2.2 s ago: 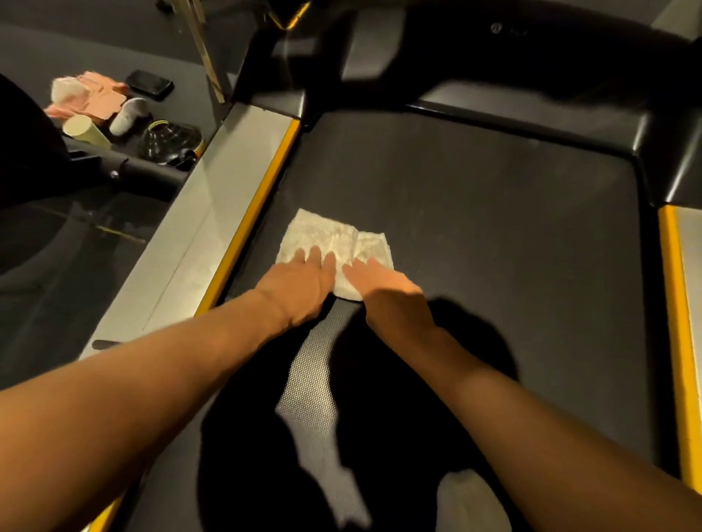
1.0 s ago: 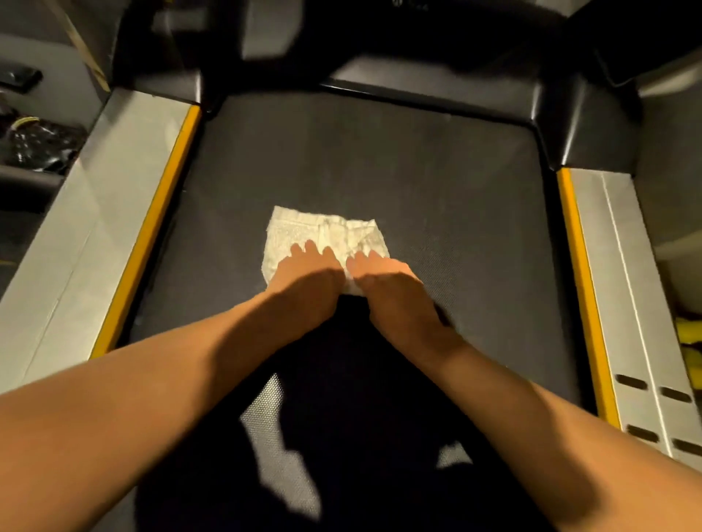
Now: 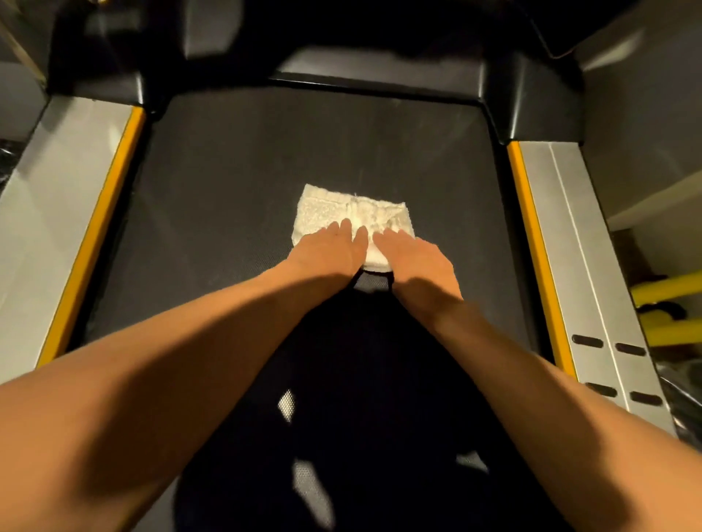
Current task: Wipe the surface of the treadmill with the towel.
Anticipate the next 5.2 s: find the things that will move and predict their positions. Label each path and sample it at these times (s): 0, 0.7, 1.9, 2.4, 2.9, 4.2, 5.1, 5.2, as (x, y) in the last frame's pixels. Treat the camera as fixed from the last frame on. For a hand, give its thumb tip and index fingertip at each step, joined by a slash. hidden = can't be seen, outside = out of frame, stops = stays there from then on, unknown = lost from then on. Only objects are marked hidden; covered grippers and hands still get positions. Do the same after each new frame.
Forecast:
white towel: (354, 222) (407, 226) (458, 243) (436, 254) (347, 259) (246, 263) (163, 283) (158, 283)
left hand: (348, 253)/(360, 221) (415, 275)/(405, 260) (457, 277)/(458, 252) (391, 270)/(410, 258) (306, 288)/(310, 278) (205, 301)/(204, 286) (126, 333)/(118, 321) (124, 340)/(107, 336)
right hand: (387, 253)/(377, 234) (428, 269)/(426, 252) (482, 252)/(472, 256) (415, 279)/(417, 298) (336, 302)/(337, 261) (248, 301)/(234, 258) (175, 313)/(153, 277) (173, 317)/(150, 282)

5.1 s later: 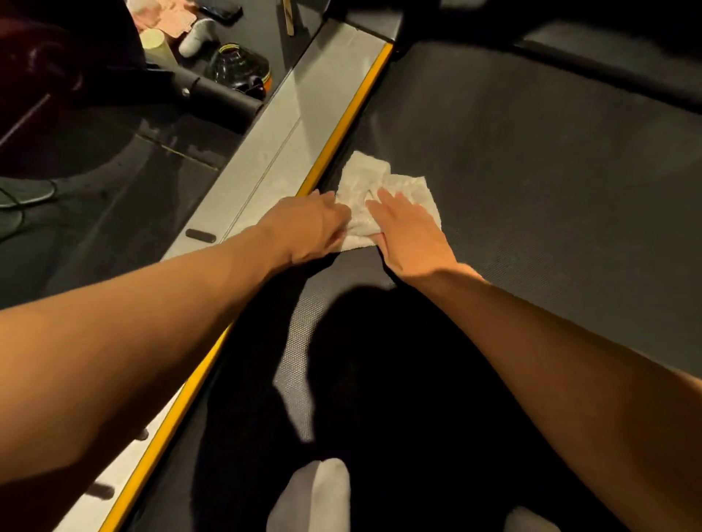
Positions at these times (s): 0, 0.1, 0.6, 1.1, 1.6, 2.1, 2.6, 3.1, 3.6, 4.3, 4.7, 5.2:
white towel: (383, 200) (381, 197) (355, 222) (392, 249) (475, 275) (514, 291) (548, 306) (573, 305) (602, 306) (678, 331) (684, 335) (653, 353)
left hand: (348, 228)/(338, 217) (347, 233)/(331, 226) (337, 259)/(335, 236) (391, 293)/(374, 269) (458, 323)/(462, 297) (500, 335)/(485, 317) (523, 353)/(524, 330) (562, 335)/(563, 316) (569, 331)/(568, 313) (648, 349)/(659, 331) (667, 346)/(683, 332) (629, 371)/(634, 356)
right hand: (378, 228)/(372, 193) (374, 232)/(367, 196) (344, 260)/(343, 229) (387, 285)/(381, 247) (473, 318)/(459, 302) (505, 338)/(498, 314) (544, 350)/(540, 319) (566, 345)/(561, 325) (590, 348)/(602, 324) (652, 377)/(677, 355) (663, 388)/(695, 357) (642, 398)/(665, 367)

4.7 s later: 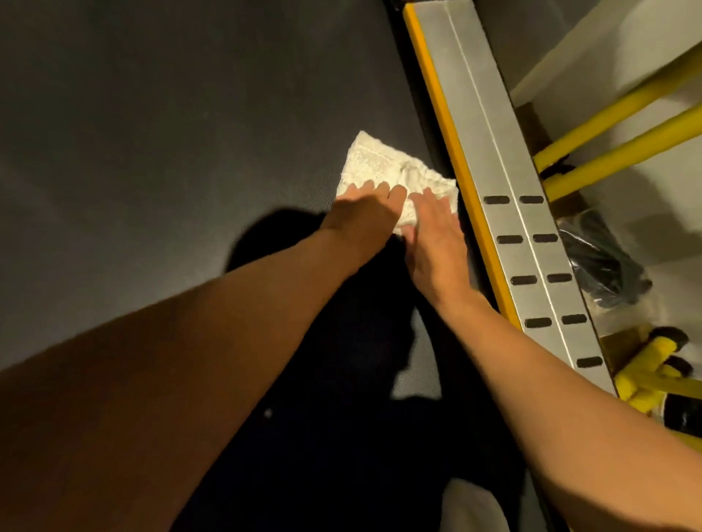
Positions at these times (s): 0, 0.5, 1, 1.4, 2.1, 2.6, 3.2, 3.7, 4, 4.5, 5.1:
white towel: (397, 184) (384, 215) (310, 250) (252, 249) (181, 314) (103, 333) (20, 340) (16, 374) (58, 374) (178, 339) (313, 334)
left hand: (387, 203)/(393, 183) (375, 241)/(376, 224) (304, 293)/(301, 267) (250, 291)/(240, 272) (152, 391)/(152, 346) (96, 390)/(78, 364) (24, 387)/outside (23, 433)/outside (77, 429)/(48, 405) (191, 386)/(184, 345) (296, 408)/(298, 368)
right hand: (410, 234)/(416, 195) (396, 254)/(399, 219) (332, 280)/(318, 244) (278, 281)/(256, 244) (210, 361)/(195, 329) (149, 355)/(103, 327) (95, 347)/(21, 336) (104, 380)/(28, 375) (137, 363)/(76, 356) (253, 342)/(214, 320) (359, 380)/(338, 352)

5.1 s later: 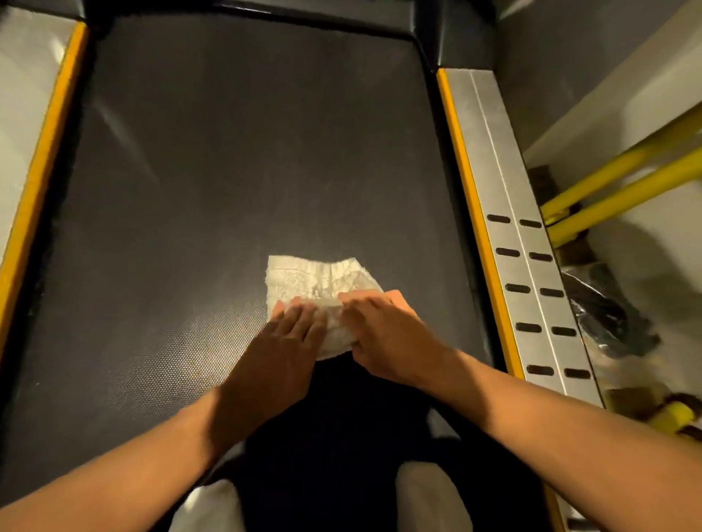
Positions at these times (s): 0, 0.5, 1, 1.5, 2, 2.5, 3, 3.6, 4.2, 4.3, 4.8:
white towel: (325, 298) (385, 319) (404, 313) (408, 284) (441, 295) (432, 308) (404, 312) (327, 341) (254, 323) (239, 316) (214, 317)
left hand: (300, 357)/(307, 329) (336, 378)/(360, 339) (378, 353)/(382, 340) (398, 310)/(404, 294) (440, 334)/(448, 304) (407, 327)/(433, 314) (380, 345)/(396, 319) (301, 382)/(319, 344) (218, 367)/(234, 326) (205, 362)/(216, 320) (177, 370)/(184, 318)
right hand: (358, 343)/(344, 319) (414, 367)/(400, 329) (417, 365)/(415, 317) (419, 325)/(421, 292) (449, 337)/(460, 306) (439, 343)/(446, 322) (408, 355)/(411, 331) (343, 380)/(339, 360) (266, 360)/(262, 326) (251, 351)/(244, 318) (228, 352)/(216, 314)

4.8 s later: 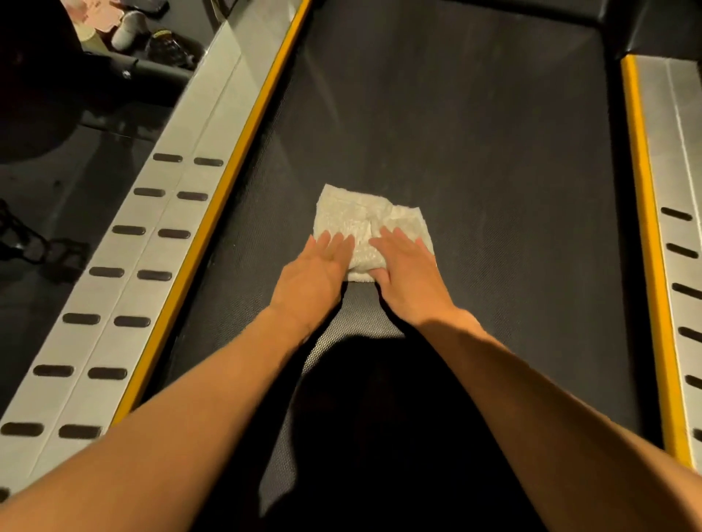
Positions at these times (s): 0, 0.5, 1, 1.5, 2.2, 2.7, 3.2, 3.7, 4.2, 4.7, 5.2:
white towel: (371, 231) (328, 234) (295, 242) (276, 261) (294, 273) (351, 279) (395, 293) (428, 314) (453, 330) (473, 335) (501, 344)
left hand: (332, 266)/(348, 225) (295, 270)/(304, 229) (269, 283)/(272, 248) (254, 297)/(252, 282) (277, 316)/(276, 287) (331, 314)/(339, 279) (376, 332)/(382, 296) (407, 355)/(417, 320) (431, 367)/(450, 320) (449, 369)/(464, 328) (469, 392)/(464, 371)
right hand: (373, 265)/(370, 232) (332, 267)/(324, 233) (300, 277)/(289, 243) (285, 295)/(265, 260) (311, 298)/(288, 265) (364, 311)/(350, 274) (402, 333)/(392, 298) (431, 361)/(424, 330) (457, 382)/(452, 351) (473, 384)/(467, 353) (509, 397)/(502, 389)

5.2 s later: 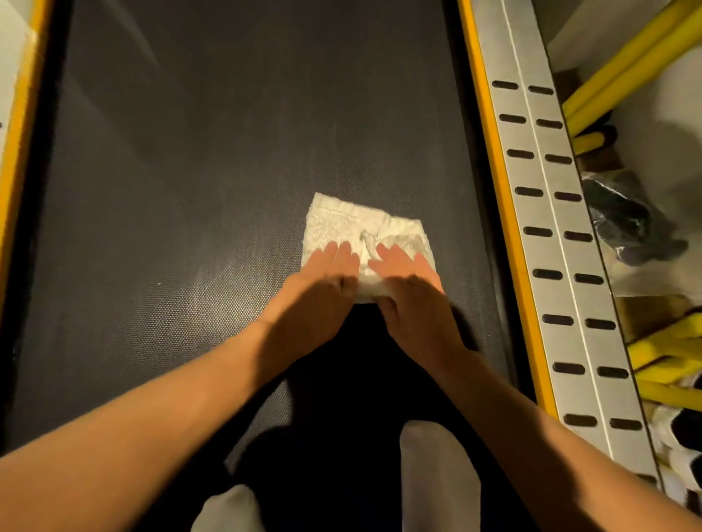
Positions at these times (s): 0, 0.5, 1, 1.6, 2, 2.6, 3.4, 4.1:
white towel: (366, 245) (389, 247) (412, 244) (436, 244) (432, 258) (317, 249) (215, 275) (128, 282)
left hand: (342, 296)/(341, 280) (356, 300)/(354, 280) (375, 287)/(379, 270) (401, 294)/(402, 282) (384, 314)/(395, 294) (276, 303)/(295, 267) (177, 348)/(184, 316) (109, 345)/(97, 299)
right hand: (382, 290)/(381, 286) (397, 296)/(394, 279) (411, 286)/(406, 265) (448, 288)/(444, 255) (433, 304)/(433, 272) (332, 295)/(328, 269) (239, 323)/(219, 293) (167, 325)/(140, 295)

